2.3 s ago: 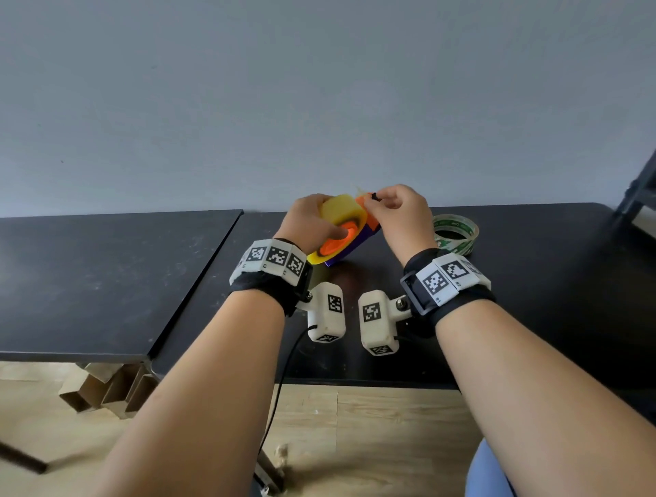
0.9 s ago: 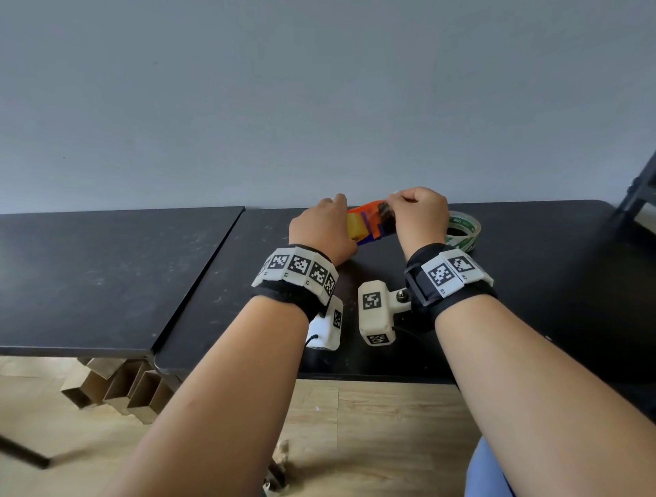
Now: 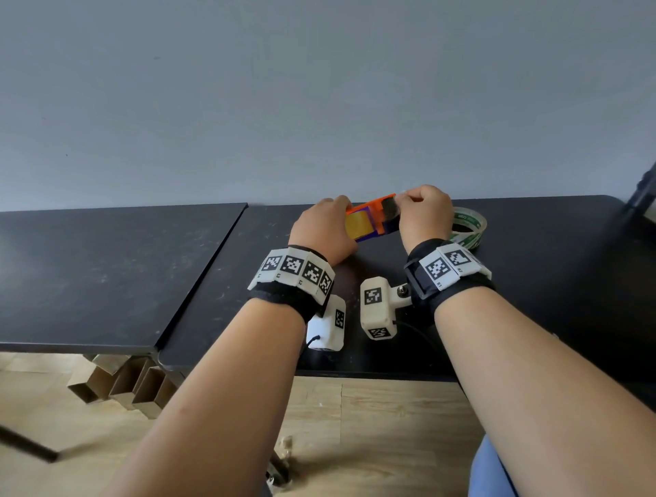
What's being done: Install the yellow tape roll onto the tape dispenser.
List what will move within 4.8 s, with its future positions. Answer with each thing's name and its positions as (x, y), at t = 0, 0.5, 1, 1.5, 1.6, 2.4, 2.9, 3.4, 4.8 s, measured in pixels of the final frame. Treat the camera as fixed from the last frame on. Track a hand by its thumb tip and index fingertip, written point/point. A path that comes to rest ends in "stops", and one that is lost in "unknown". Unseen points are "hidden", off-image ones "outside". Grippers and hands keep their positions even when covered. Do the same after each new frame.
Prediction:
left hand: (352, 243)/(351, 211) (352, 238)/(346, 208) (351, 239)/(352, 208) (351, 236)/(345, 208) (351, 234)/(342, 206) (358, 228)/(346, 204) (353, 234)/(349, 222) (350, 233)/(351, 204) (344, 221)/(342, 177)
right hand: (404, 193)/(400, 199) (402, 202)/(409, 213) (407, 199)/(407, 206) (399, 181)/(397, 186) (399, 177)/(394, 182) (422, 174)/(417, 173) (397, 190)/(399, 188) (386, 200)/(381, 204) (391, 239)/(388, 229)

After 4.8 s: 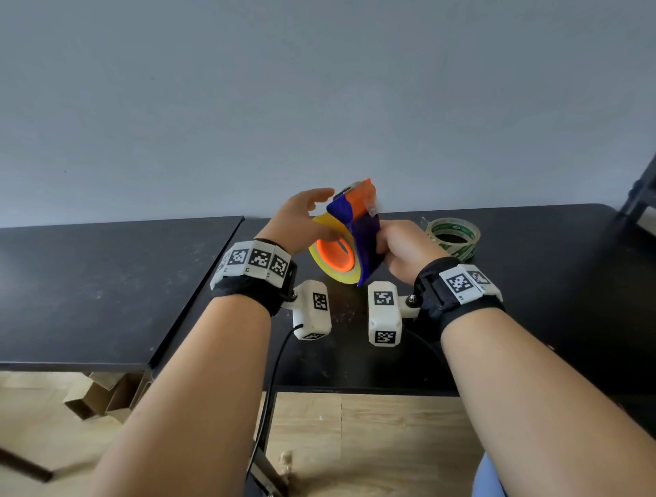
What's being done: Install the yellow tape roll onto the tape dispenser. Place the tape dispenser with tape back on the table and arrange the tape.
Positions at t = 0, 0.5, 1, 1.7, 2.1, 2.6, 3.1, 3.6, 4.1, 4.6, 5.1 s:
orange and blue tape dispenser with yellow tape roll: (350, 235) (354, 228) (352, 228) (355, 229) (350, 228) (353, 228) (352, 229) (356, 223) (336, 230) (347, 249) (359, 248)
small piece of clear tape: hidden hidden hidden hidden hidden hidden hidden (303, 157) (281, 180) (293, 215) (340, 214)
left hand: (338, 235)/(335, 191) (349, 207)/(355, 171) (342, 158)/(347, 172) (326, 160)/(328, 165) (319, 144)/(317, 147) (328, 163)/(329, 163) (329, 170)/(332, 169) (307, 161)/(309, 178) (280, 183)/(290, 188) (285, 185)/(300, 198) (329, 181)/(345, 197)
right hand: (385, 251)/(382, 242) (376, 238)/(370, 229) (356, 230)/(350, 227) (356, 213)/(357, 230) (348, 212)/(350, 229) (354, 205)/(356, 231) (354, 204)/(359, 228) (356, 197)/(359, 225) (337, 246)/(343, 240) (340, 230)/(352, 225) (350, 207)/(347, 206)

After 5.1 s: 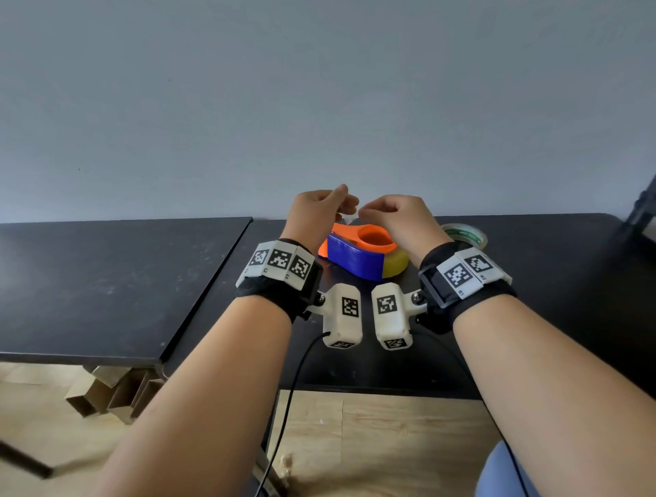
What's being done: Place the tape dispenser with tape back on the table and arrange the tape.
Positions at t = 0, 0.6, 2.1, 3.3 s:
orange and blue tape dispenser with yellow tape roll: (364, 252) (364, 252) (357, 245) (341, 246)
green and white tape roll: (462, 242) (462, 242) (459, 243) (405, 246)
small piece of clear tape: (351, 216) (425, 214) hidden hidden
left hand: (342, 184)/(356, 200) (409, 199)/(400, 221) (420, 232)/(424, 227) (342, 254)/(356, 247)
right hand: (361, 209)/(358, 209) (435, 215)/(438, 221) (477, 238)/(483, 236) (412, 248)/(405, 244)

